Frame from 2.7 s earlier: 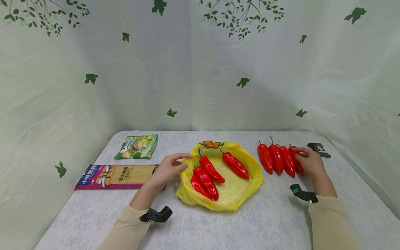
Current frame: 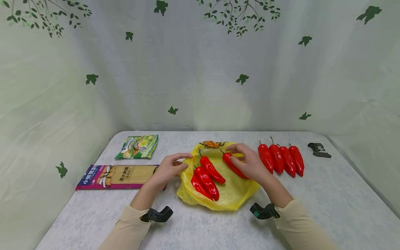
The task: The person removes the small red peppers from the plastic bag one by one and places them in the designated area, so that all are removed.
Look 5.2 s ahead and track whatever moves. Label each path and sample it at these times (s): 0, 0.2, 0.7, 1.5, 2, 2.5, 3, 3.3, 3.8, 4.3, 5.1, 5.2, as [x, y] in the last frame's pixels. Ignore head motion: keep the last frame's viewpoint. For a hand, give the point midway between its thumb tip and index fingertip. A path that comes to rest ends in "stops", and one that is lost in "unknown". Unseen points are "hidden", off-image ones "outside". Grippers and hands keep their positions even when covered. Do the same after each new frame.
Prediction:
red pepper: [234, 165] [234, 164] [233, 162] [233, 174] [234, 178] [233, 173] [236, 165] [243, 157] [259, 147] [276, 143] [294, 145] [298, 147]
right hand: [222, 155] [221, 157] [219, 160] [217, 171] [218, 173] [218, 167] [222, 157] [231, 148] [250, 137] [268, 133] [290, 134] [294, 136]

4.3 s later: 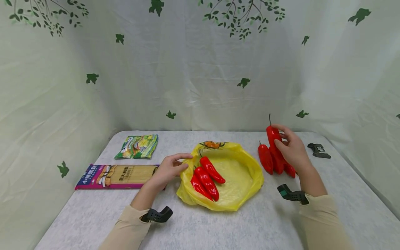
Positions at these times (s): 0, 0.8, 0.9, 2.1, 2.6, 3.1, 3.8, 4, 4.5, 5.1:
red pepper: [276, 142] [294, 145] [298, 146] [307, 156] [304, 156] [306, 157] [311, 158] stops
right hand: [268, 132] [290, 134] [294, 135] [304, 148] [301, 149] [298, 137] [263, 130] [251, 133] [223, 150] [208, 166]

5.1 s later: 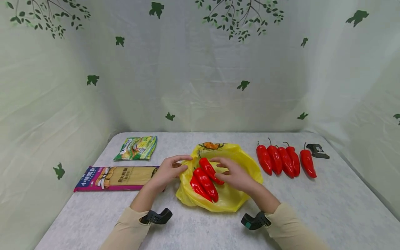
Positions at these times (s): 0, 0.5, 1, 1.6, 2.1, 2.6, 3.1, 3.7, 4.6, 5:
red pepper: [209, 170] [209, 170] [212, 173] [218, 176] [223, 173] [232, 168] [248, 159] [265, 161] [274, 181] [275, 184]
right hand: [206, 168] [203, 173] [204, 180] [209, 181] [213, 173] [222, 163] [239, 153] [257, 151] [264, 169] [266, 172]

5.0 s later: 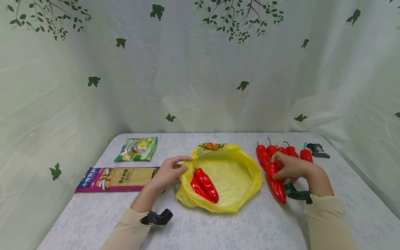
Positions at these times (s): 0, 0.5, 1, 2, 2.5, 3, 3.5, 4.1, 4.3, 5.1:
red pepper: [206, 184] [206, 184] [206, 184] [206, 184] [206, 184] [206, 184] [206, 184] [211, 183] [215, 180] [228, 173]
right hand: [266, 172] [266, 175] [265, 166] [232, 161] [213, 171] [201, 177] [196, 182] [200, 183] [205, 182] [219, 172]

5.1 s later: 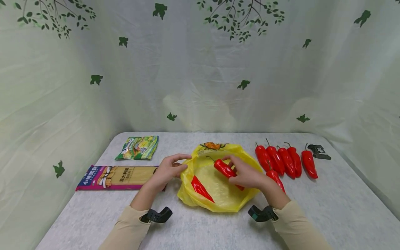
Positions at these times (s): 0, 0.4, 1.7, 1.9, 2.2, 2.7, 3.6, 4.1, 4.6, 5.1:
red pepper: [228, 173] [231, 171] [260, 153] [265, 155] [276, 162] [289, 175] [292, 190] [291, 195] stops
right hand: [219, 171] [220, 167] [249, 147] [256, 151] [267, 159] [281, 170] [282, 184] [278, 176] [254, 171] [228, 173]

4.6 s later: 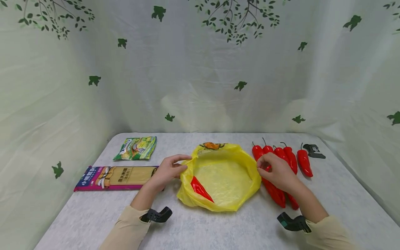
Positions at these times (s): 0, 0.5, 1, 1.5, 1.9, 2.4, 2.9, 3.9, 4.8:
red pepper: [200, 189] [200, 189] [200, 189] [200, 189] [196, 188] [196, 188] [204, 189] [210, 188] [227, 174]
right hand: [251, 169] [226, 172] [203, 177] [189, 181] [185, 182] [186, 183] [192, 181] [201, 180] [215, 164]

